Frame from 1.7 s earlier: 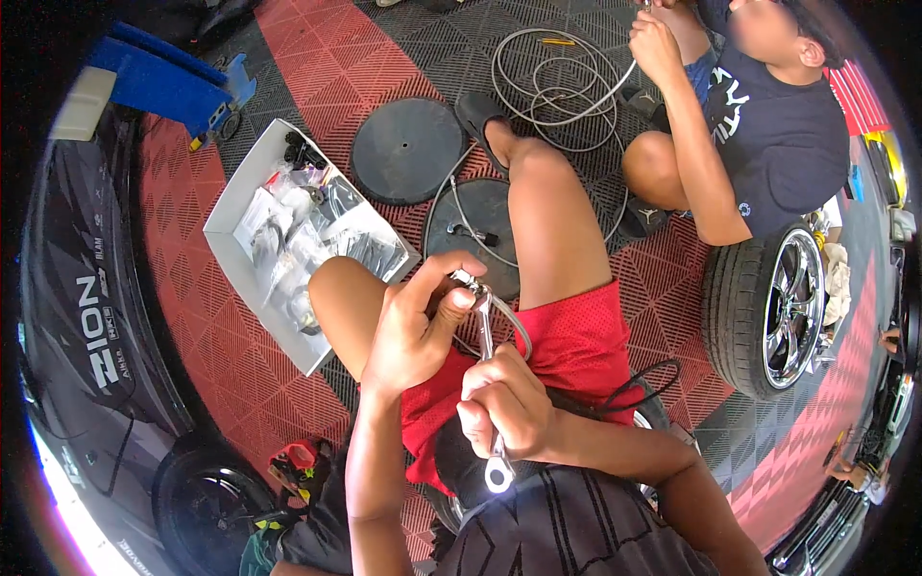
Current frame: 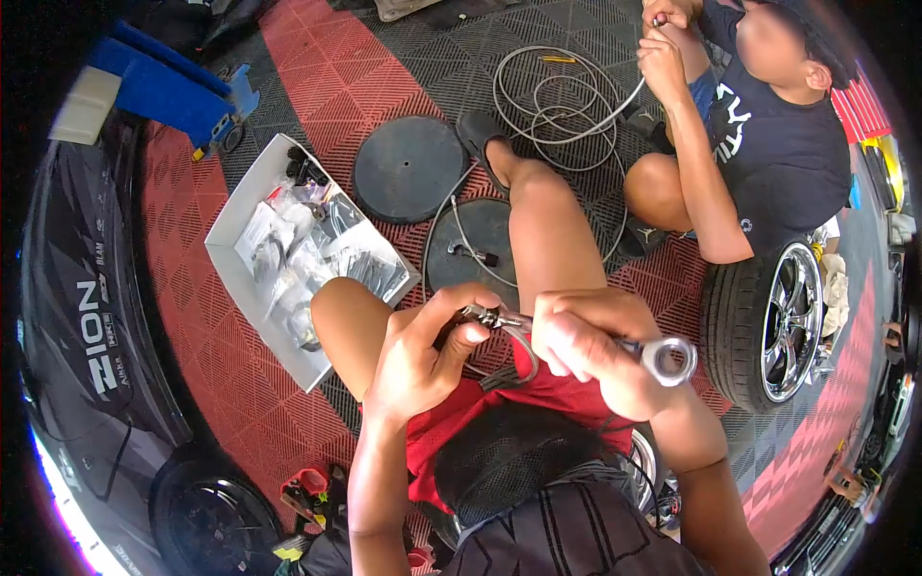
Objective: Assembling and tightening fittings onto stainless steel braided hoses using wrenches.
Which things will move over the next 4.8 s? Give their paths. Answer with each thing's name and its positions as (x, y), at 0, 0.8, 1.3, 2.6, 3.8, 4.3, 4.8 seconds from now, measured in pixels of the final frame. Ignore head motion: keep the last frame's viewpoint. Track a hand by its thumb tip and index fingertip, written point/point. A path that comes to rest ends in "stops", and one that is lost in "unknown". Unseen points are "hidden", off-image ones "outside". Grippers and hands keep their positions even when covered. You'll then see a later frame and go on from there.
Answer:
large chrome combination wrench: (591, 341) (592, 311) (601, 312) (582, 297) (528, 332) (520, 336) (510, 337)
braided steel hose with metal fittings: (521, 343) (515, 342) (517, 345) (514, 348) (492, 353) (483, 346) (478, 339)
left hand: (489, 324)/(487, 300) (488, 328)/(486, 301) (487, 331)/(489, 291) (479, 331)/(486, 290) (455, 351)/(430, 260) (456, 339)/(447, 270) (448, 333)/(448, 268)
right hand: (547, 329)/(565, 361) (588, 266)/(597, 334) (615, 266)/(604, 339) (623, 241)/(600, 302) (484, 338)/(468, 340) (480, 340)/(475, 341) (477, 340)/(467, 330)

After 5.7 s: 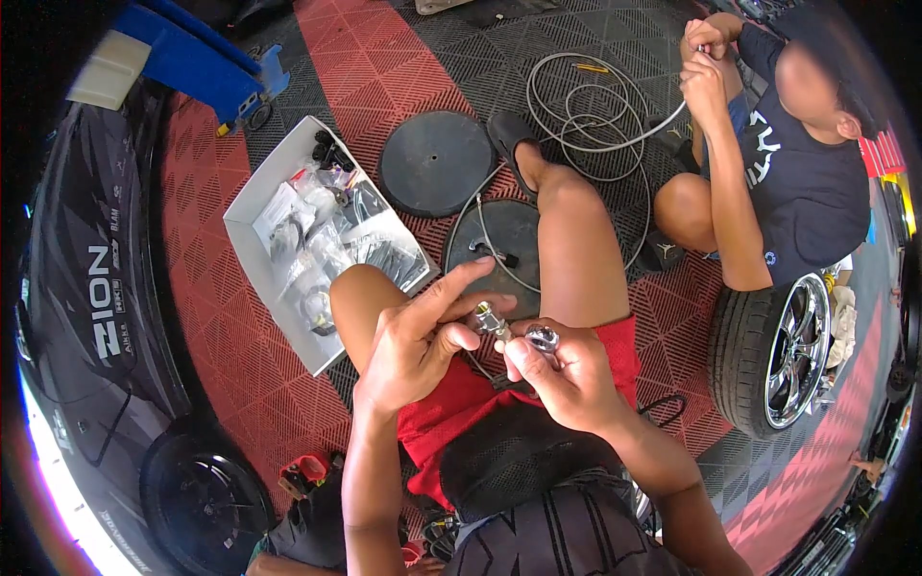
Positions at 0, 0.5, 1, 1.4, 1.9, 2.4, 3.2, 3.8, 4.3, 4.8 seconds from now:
large chrome combination wrench: (546, 350) (551, 344) (550, 338) (554, 325) (561, 338) (558, 340) (557, 339) (543, 346) (546, 348) (546, 336)
left hand: (486, 329)/(482, 260) (483, 341)/(498, 290) (498, 334)/(519, 291) (504, 322)/(515, 292) (500, 323)/(515, 296) (505, 337)/(524, 290) (504, 336)/(519, 296) (492, 319)/(509, 299) (485, 349)/(492, 306) (494, 346)/(506, 301)
right hand: (514, 349)/(503, 353) (521, 349)/(503, 366) (522, 337)/(503, 358) (524, 323)/(512, 349) (518, 343)/(517, 341) (513, 347)/(517, 353) (514, 344)/(514, 347) (516, 333)/(495, 340) (501, 357)/(496, 338) (499, 345)/(493, 343)

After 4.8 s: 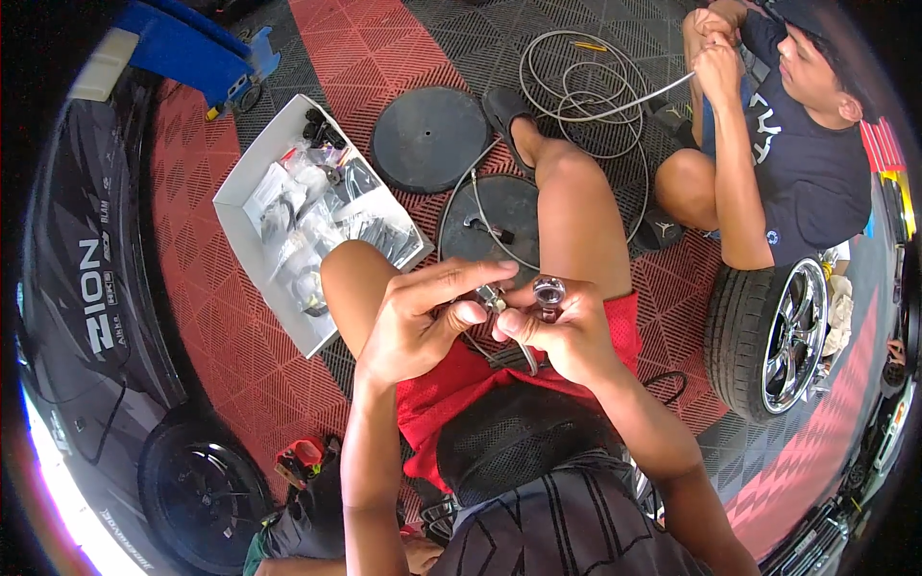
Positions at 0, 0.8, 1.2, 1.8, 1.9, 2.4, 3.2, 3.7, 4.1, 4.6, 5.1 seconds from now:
large chrome combination wrench: (549, 307) (574, 296) (612, 279) (568, 330) (554, 333) (546, 242) (473, 271) (532, 228) (539, 247) (492, 366) (464, 392)
small chrome combination wrench: hidden (368, 304) (376, 303) (370, 313) (369, 316) (380, 332) (368, 354) (372, 360) (378, 366) (356, 401) (352, 394)
braided steel hose with metal fittings: (519, 334) (508, 325) (520, 318) (515, 318) (512, 316) (478, 344) (455, 364) (461, 368) (470, 373) (444, 351) (461, 356)
left hand: (494, 316)/(507, 268) (480, 295)/(490, 271) (495, 296)/(491, 270) (478, 285)/(486, 260) (477, 283)/(485, 259) (463, 300)/(461, 281) (420, 317)/(419, 306) (433, 322)/(428, 313) (442, 322)/(438, 316) (412, 323)/(410, 304) (412, 310)/(412, 294)
right hand: (499, 316)/(492, 314) (546, 269)/(537, 282) (687, 259)/(652, 271) (611, 349)/(591, 343) (584, 360)/(569, 354) (590, 182)/(580, 222) (481, 222)/(463, 238) (527, 220)/(519, 203) (549, 235)/(522, 220) (517, 388)/(501, 349) (461, 420)/(466, 388)

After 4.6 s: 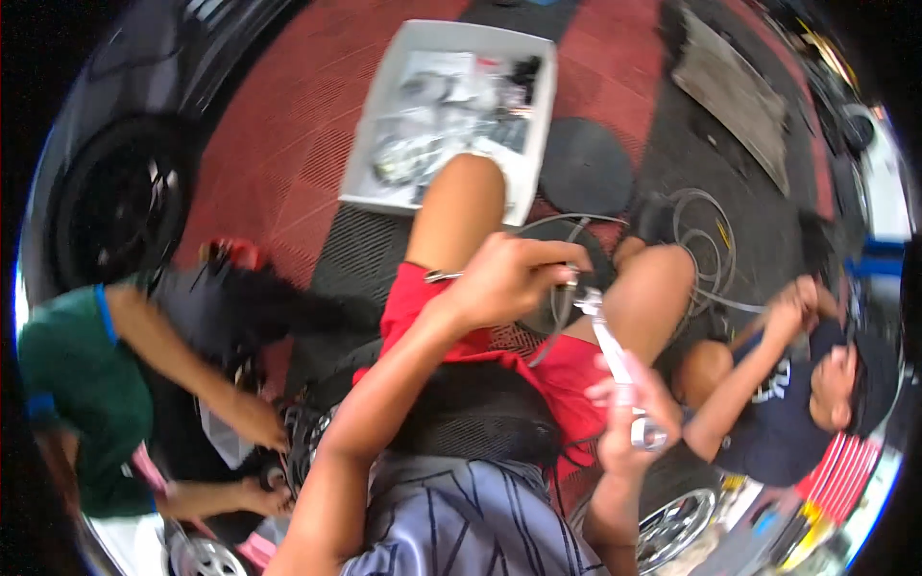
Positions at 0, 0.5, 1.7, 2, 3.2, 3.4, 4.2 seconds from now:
large chrome combination wrench: (615, 360) (587, 358) (638, 352) (636, 371) (600, 381) (609, 376) (570, 386)
small chrome combination wrench: (442, 275) (460, 268) (476, 270) (476, 280) (462, 280) (462, 280) (466, 287)
braided steel hose with metal fittings: (562, 317) (571, 332) (586, 329) (581, 337) (566, 346) stops
left hand: (565, 278)/(578, 266) (576, 271)/(584, 262) (596, 291)/(607, 283) (577, 309)/(594, 296) (554, 311)/(571, 296) (559, 314)/(567, 299) (554, 310)/(576, 294)
right hand: (624, 387)/(627, 355) (561, 375)/(594, 357) (635, 342)/(632, 357) (638, 364)/(632, 381) (594, 375)/(598, 373) (609, 369)/(608, 374) (552, 382)/(568, 389)

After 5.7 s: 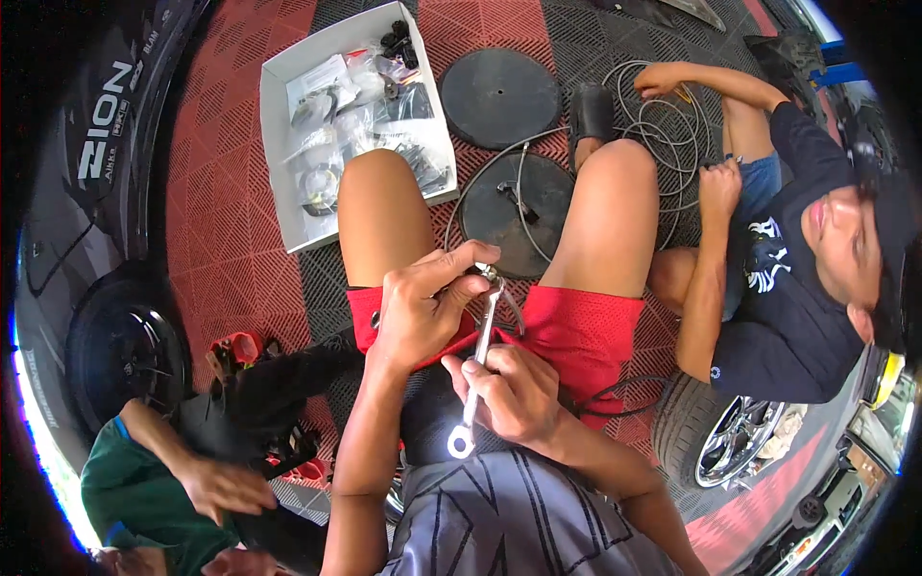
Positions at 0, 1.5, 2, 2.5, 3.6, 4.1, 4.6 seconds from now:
large chrome combination wrench: (478, 366) (573, 310) (554, 245) (573, 301) (469, 362) (466, 353) (460, 359)
left hand: (486, 277)/(490, 253) (490, 306)/(488, 282) (485, 304)/(487, 283) (480, 302)/(487, 278) (476, 280)/(480, 260) stops
right hand: (457, 367)/(475, 368) (537, 297)/(555, 307) (532, 219)/(546, 239) (576, 270)/(560, 303) (446, 384)/(457, 368) (442, 375)/(458, 365) (442, 384)/(454, 376)

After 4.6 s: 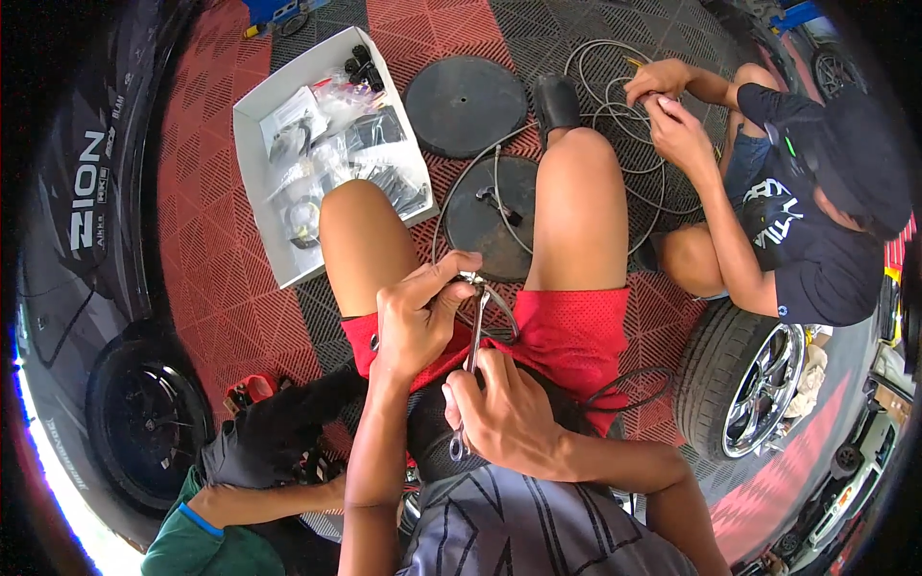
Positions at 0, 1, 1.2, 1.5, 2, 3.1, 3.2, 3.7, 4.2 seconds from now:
large chrome combination wrench: (470, 369) (463, 356) (485, 365) (516, 364) (519, 366) (600, 272) (600, 263) (558, 228) (591, 240)
small chrome combination wrench: (375, 343) (377, 336) (375, 338) (376, 340) (382, 342) (404, 344) (406, 344) (413, 343) (405, 334)
braided steel hose with metal fittings: (506, 308) (509, 302) (504, 302) (483, 288) (505, 301) (533, 320) (533, 318) (540, 319) (530, 311)
left hand: (472, 279)/(473, 259) (481, 277)/(482, 255) (474, 279)/(477, 257) (476, 281)/(479, 259) (487, 291)/(489, 269) (509, 307)/(510, 285) (509, 308)/(511, 287) (510, 307)/(513, 286) (502, 287)/(504, 269)
right hand: (456, 397)/(467, 387) (443, 370)/(459, 359) (450, 371)/(465, 351) (495, 345)/(499, 313) (505, 341)/(501, 325) (555, 287)/(548, 296) (559, 279)/(550, 289) (546, 240)/(539, 260) (549, 256)/(540, 272)

